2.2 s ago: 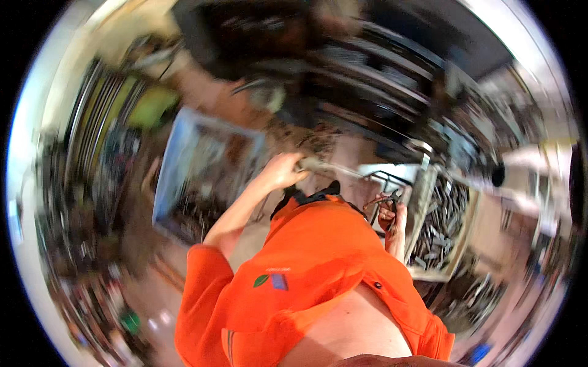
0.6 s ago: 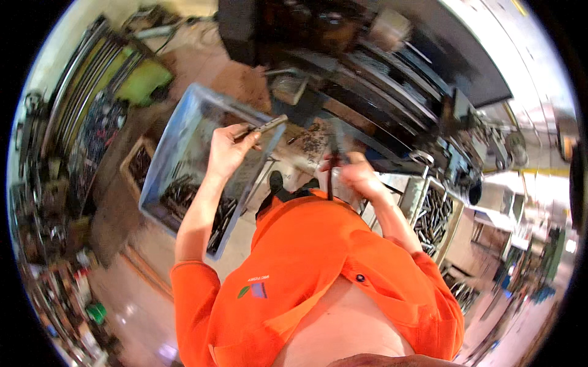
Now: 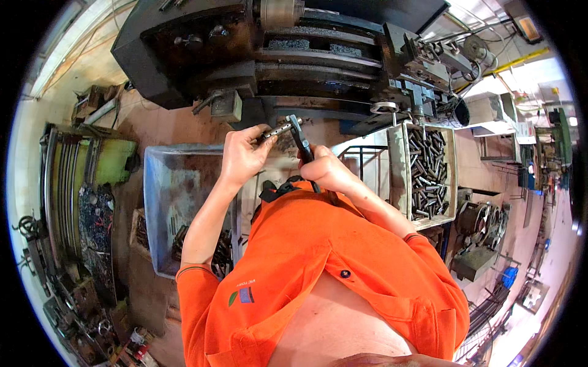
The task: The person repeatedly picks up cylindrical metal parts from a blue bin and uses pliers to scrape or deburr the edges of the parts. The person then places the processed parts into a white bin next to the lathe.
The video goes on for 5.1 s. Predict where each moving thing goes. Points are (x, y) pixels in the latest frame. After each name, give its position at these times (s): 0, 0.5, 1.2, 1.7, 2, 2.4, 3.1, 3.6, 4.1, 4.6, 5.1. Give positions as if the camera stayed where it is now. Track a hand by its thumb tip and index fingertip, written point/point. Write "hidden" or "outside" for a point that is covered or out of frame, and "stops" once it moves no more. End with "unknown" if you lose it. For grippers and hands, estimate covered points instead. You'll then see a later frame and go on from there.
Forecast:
metal pliers: (302, 147) (309, 148) (358, 66) (361, 46) (354, 38) (334, 35) (329, 36) (335, 36) (341, 36) (338, 35) (329, 32)
cylindrical metal part: (280, 129) (289, 128) (350, 45) (352, 26) (345, 21) (324, 19) (321, 20) (325, 20) (332, 22) (327, 19) (320, 18)
left hand: (272, 138)/(270, 135) (281, 134)/(282, 132) (364, 115)/(357, 101) (372, 81)/(365, 76) (367, 70)/(361, 74) (346, 73)/(339, 75) (343, 78)/(338, 74) (347, 80)/(344, 75) (352, 75)/(344, 73) (352, 72)/(345, 73) (345, 73)/(339, 71)
right hand: (307, 169)/(307, 164) (306, 168)/(309, 161) (350, 76)/(349, 73) (354, 53)/(352, 50) (346, 46)/(346, 47) (326, 44)/(330, 47) (323, 48)/(326, 46) (329, 47)/(331, 45) (331, 47)/(334, 47) (329, 44)/(330, 46) (321, 43)/(324, 46)

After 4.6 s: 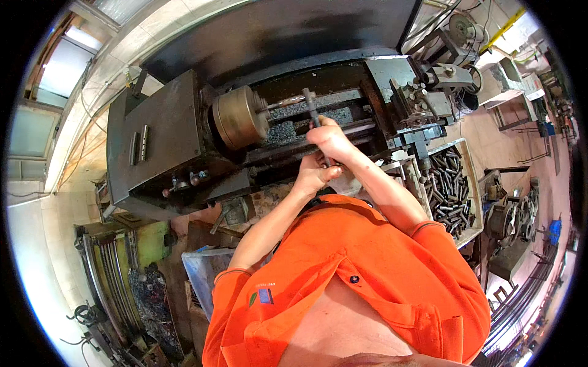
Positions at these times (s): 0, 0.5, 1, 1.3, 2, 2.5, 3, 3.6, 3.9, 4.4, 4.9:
metal pliers: (314, 117) (304, 118) (304, 119) (321, 113) (403, 192) (428, 217) (307, 228) hidden hidden hidden (307, 236)
cylindrical metal part: (297, 99) (289, 101) (288, 102) (304, 95) (419, 174) hidden hidden hidden hidden hidden hidden
left hand: (341, 169)/(335, 160) (334, 168)/(329, 161) (336, 167)/(330, 162) (348, 165)/(345, 154) (371, 223)/(375, 187) (325, 214)/(314, 200) (275, 283)/(266, 279) (266, 326)/(262, 325) (260, 320)/(255, 317) (242, 308)/(238, 306) (241, 305)/(240, 304)
right hand: (309, 133)/(311, 131) (301, 135)/(305, 133) (302, 134)/(306, 133) (319, 128)/(321, 129) (392, 195)/(391, 185) (439, 204)/(422, 205) (313, 210)/(306, 223) (264, 255)/(272, 258) (265, 254)/(273, 258) (274, 233)/(281, 239) (299, 224)/(301, 232)

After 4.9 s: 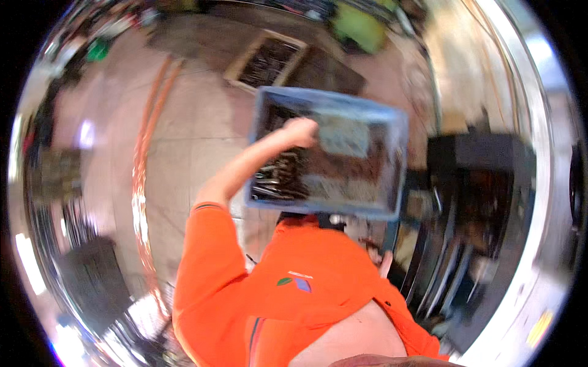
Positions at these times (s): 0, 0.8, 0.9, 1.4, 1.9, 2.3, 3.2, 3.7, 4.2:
metal pliers: (372, 250) (358, 280) (355, 285) (367, 285) (396, 290) (397, 306) (433, 307) (443, 307) (451, 303)
cylindrical metal part: hidden hidden hidden (328, 125) (416, 275) (409, 296) (446, 304) (456, 302) (461, 294)
left hand: (311, 140)/(308, 134) (306, 120)/(306, 121) (306, 120)/(305, 121) (331, 123)/(328, 119) (416, 271)/(411, 268) (412, 296)/(408, 291) (406, 309)/(413, 301) (417, 315)/(420, 310) (427, 318)/(427, 310)
right hand: (389, 249)/(376, 244) (367, 291)/(359, 280) (364, 292)/(356, 281) (374, 292)/(369, 286) (384, 299)/(387, 289) (385, 313)/(385, 309) (430, 301)/(431, 300) (439, 304)/(441, 302) (446, 298)/(444, 297)

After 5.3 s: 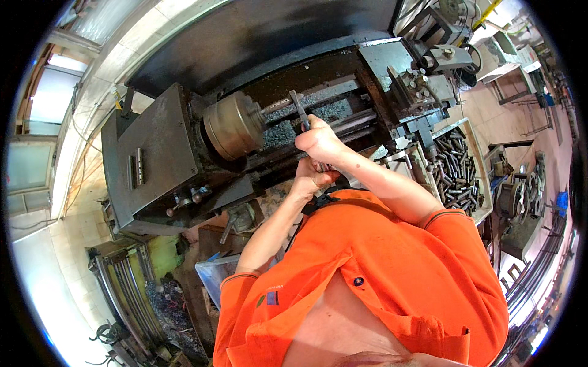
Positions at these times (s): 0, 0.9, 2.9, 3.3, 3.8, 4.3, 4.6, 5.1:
metal pliers: (303, 119) (315, 114) (307, 116) (346, 110) (410, 166) (430, 211) (454, 213) (394, 220)
cylindrical metal part: (284, 103) (294, 99) (286, 101) (328, 89) (420, 149) hidden hidden hidden
left hand: (339, 175)/(332, 167) (347, 172)/(339, 162) (347, 169)/(341, 159) (366, 167)/(360, 156) (384, 208)/(375, 171) (391, 224)/(388, 202) (346, 236)/(333, 221) (261, 289)/(253, 283)
right hand: (304, 137)/(309, 131) (312, 132)/(315, 126) (310, 135)/(313, 137) (338, 124)/(338, 124) (396, 181)/(393, 155) (426, 211)/(421, 208) (457, 212)/(448, 209) (405, 212)/(390, 217)

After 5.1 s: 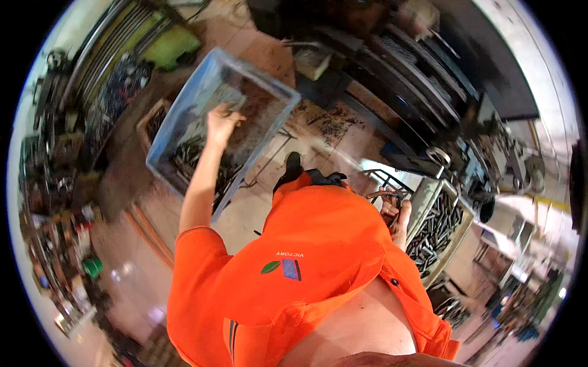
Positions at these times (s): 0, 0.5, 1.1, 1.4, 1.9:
metal pliers: (390, 195) (379, 184) (383, 177) (382, 148) (368, 149)
cylindrical metal part: hidden hidden (210, 145) (248, 106) (353, 115)
left hand: (240, 118)/(240, 108) (223, 147)/(219, 146) (213, 146)/(208, 148) (230, 112)/(238, 111) (343, 124)/(346, 113)
right hand: (406, 197)/(390, 190) (393, 183)/(378, 181) (391, 177)/(381, 178) (375, 158)/(368, 150) (360, 169)/(361, 162)

